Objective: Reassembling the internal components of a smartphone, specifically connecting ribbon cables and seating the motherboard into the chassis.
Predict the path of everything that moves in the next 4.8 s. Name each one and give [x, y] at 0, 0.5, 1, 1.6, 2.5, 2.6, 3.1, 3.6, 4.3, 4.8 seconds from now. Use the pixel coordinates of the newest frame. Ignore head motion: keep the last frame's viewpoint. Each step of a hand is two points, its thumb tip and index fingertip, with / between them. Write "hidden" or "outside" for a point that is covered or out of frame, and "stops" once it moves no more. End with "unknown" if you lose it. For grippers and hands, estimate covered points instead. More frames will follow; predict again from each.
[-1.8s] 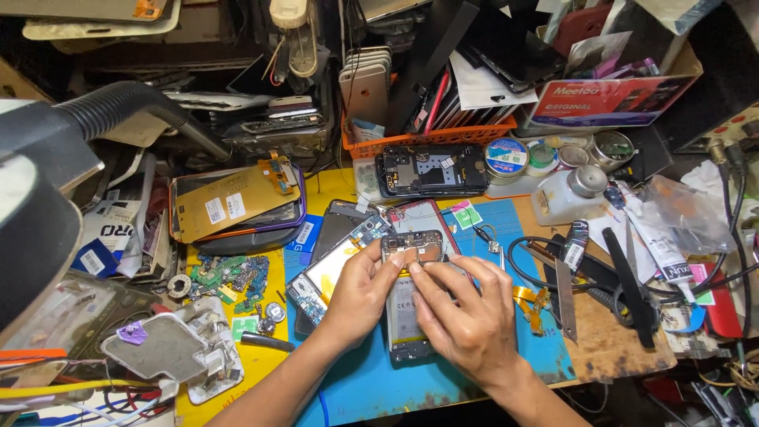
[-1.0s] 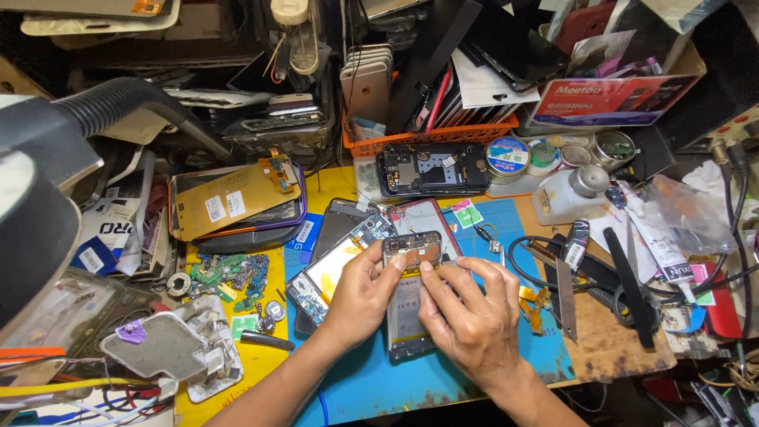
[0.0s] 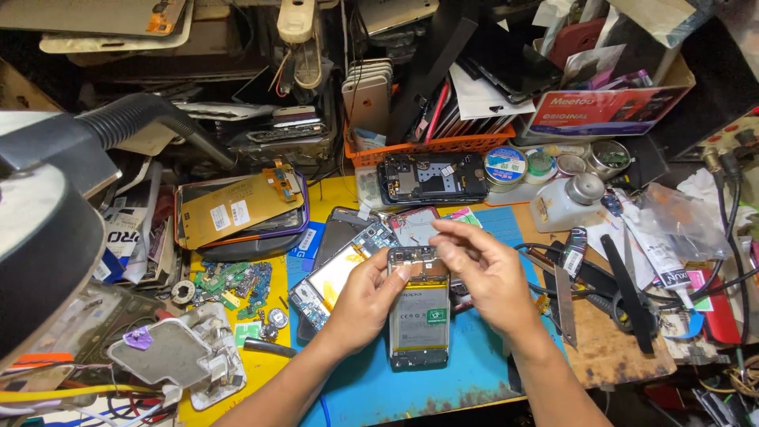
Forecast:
opened smartphone with exposed battery: [419, 308] [419, 301] [413, 301] [404, 297] stops
left hand: [410, 268]/[412, 274] [409, 269]/[418, 258] [420, 258]/[426, 242] [405, 254]/[412, 240] [408, 258]/[408, 255] [409, 258]/[408, 253] [407, 255]/[408, 241] [404, 253]/[406, 224] [401, 259]/[407, 240] [403, 261]/[409, 244]
right hand: [443, 250]/[435, 225] [451, 272]/[443, 251] [439, 262]/[434, 251] [427, 265]/[420, 249] [418, 273]/[411, 258] [418, 271]/[411, 259] [410, 269]/[411, 259] [416, 266]/[418, 263] [419, 263]/[414, 251] [417, 264]/[414, 255]

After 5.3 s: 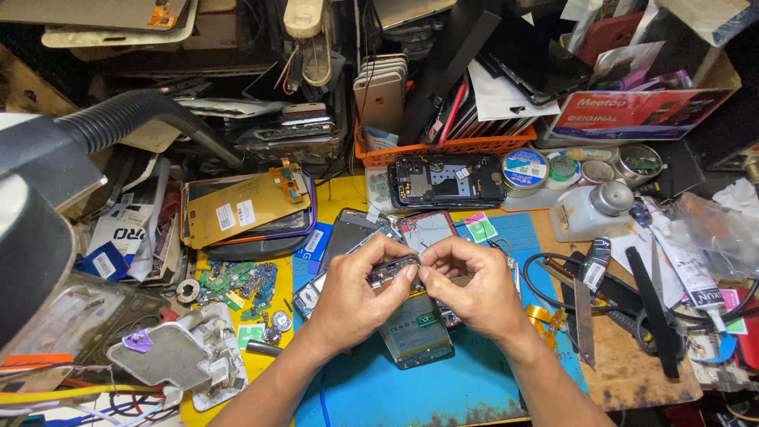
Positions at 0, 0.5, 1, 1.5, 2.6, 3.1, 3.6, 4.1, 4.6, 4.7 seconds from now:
small motherboard with metal shields: hidden hidden [447, 290] [451, 293] [454, 278] [439, 286] [438, 282] [433, 281] [434, 278] [436, 275]
left hand: [411, 268]/[415, 256] [413, 269]/[418, 259] [402, 261]/[409, 244] [417, 258]/[420, 240] [434, 275]/[444, 256] [428, 274]/[435, 274] [427, 276]/[431, 275] [426, 275]/[420, 289] [423, 272]/[425, 278] [421, 272]/[430, 256]
right hand: [418, 273]/[420, 267] [417, 275]/[422, 270] [450, 255]/[445, 243] [471, 306]/[457, 285] [477, 272]/[466, 262] [445, 276]/[445, 265] [440, 278]/[442, 259] [439, 275]/[443, 272] [445, 279]/[447, 272] [453, 274]/[458, 263]

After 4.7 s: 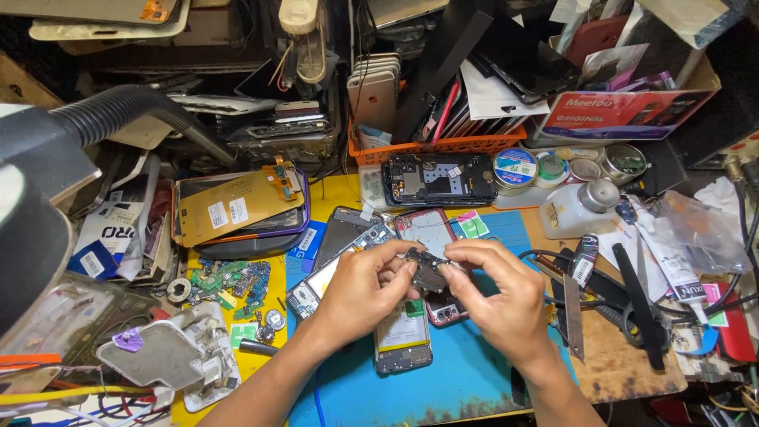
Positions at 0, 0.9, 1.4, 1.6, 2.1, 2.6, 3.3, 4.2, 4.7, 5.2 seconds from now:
small motherboard with metal shields: [428, 270] [454, 267] stops
tiny camera module: hidden [427, 271] [430, 282] [427, 281] [413, 247] [396, 246] hidden hidden hidden hidden
left hand: [413, 268]/[423, 252] [419, 271]/[432, 272] [424, 282]/[427, 289] [420, 280]/[421, 286] [392, 264]/[374, 236] [394, 268]/[378, 245] [407, 267]/[392, 253] [411, 263]/[405, 254] stops
right hand: [445, 269]/[450, 258] [468, 280]/[469, 268] [440, 288]/[438, 278] [435, 289]/[430, 269] [423, 252]/[415, 240] [405, 249]/[400, 242] [411, 252]/[408, 248] [421, 259]/[412, 245] [420, 263]/[416, 250] [426, 259]/[414, 247]

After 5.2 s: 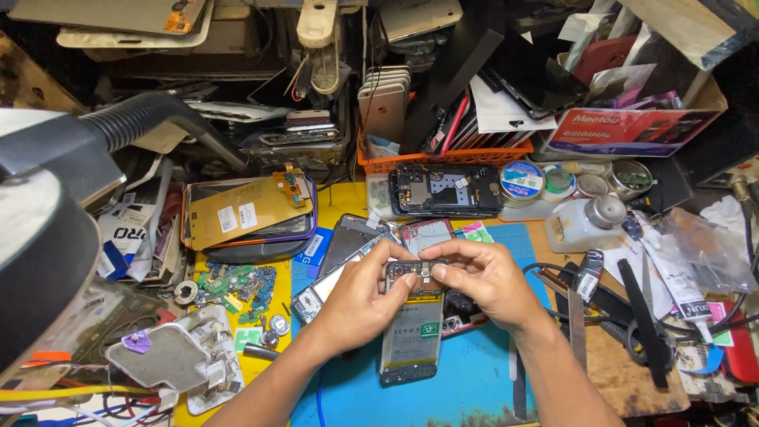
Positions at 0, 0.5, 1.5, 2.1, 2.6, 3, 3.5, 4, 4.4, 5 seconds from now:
opened smartphone with exposed battery: [413, 321] [410, 284] [422, 333] [427, 324] [422, 322] [427, 325] stops
left hand: [413, 277]/[411, 270] [385, 246]/[391, 225] [401, 324]/[399, 300] [412, 312]/[404, 301] [417, 310]/[408, 300] [418, 316]/[411, 306] [416, 315]/[406, 306] [415, 308]/[412, 296] stops
right hand: [433, 271]/[422, 258] [394, 344]/[434, 253] [445, 365]/[411, 305] [425, 336]/[432, 307] [427, 331]/[424, 315] [436, 320]/[428, 317] [437, 316]/[427, 314] [507, 322]/[519, 303] [502, 312]/[498, 302] [427, 311]/[429, 316]

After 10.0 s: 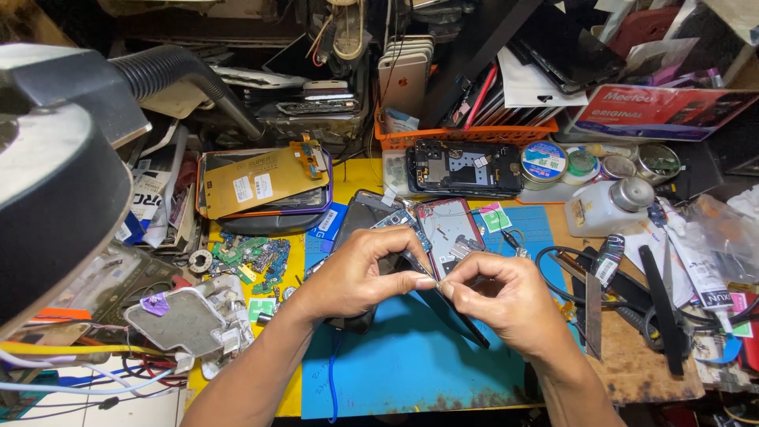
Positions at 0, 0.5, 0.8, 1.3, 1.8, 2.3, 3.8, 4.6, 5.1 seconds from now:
opened smartphone with exposed battery: [442, 299] [443, 297] [442, 295] [438, 290] [438, 291] [435, 288] [438, 257] [425, 249] [426, 256]
blue charging cable: [331, 371] [331, 371] [331, 371] [331, 371] [331, 371] [331, 371] [336, 350] [345, 347] [342, 359]
left hand: [433, 283]/[426, 275] [432, 282]/[428, 276] [430, 277]/[426, 270] [427, 261]/[425, 254] [427, 259]/[425, 251] [425, 258]/[420, 256] [404, 220]/[397, 221] [394, 214]/[389, 213] [395, 218]/[392, 218]
right hand: [443, 285]/[444, 293] [443, 285]/[445, 294] [441, 279]/[445, 290] [442, 272]/[441, 276] [441, 273]/[439, 274] [463, 266]/[458, 264] [333, 336]/[346, 354] [336, 337]/[354, 352] [338, 342]/[349, 357]

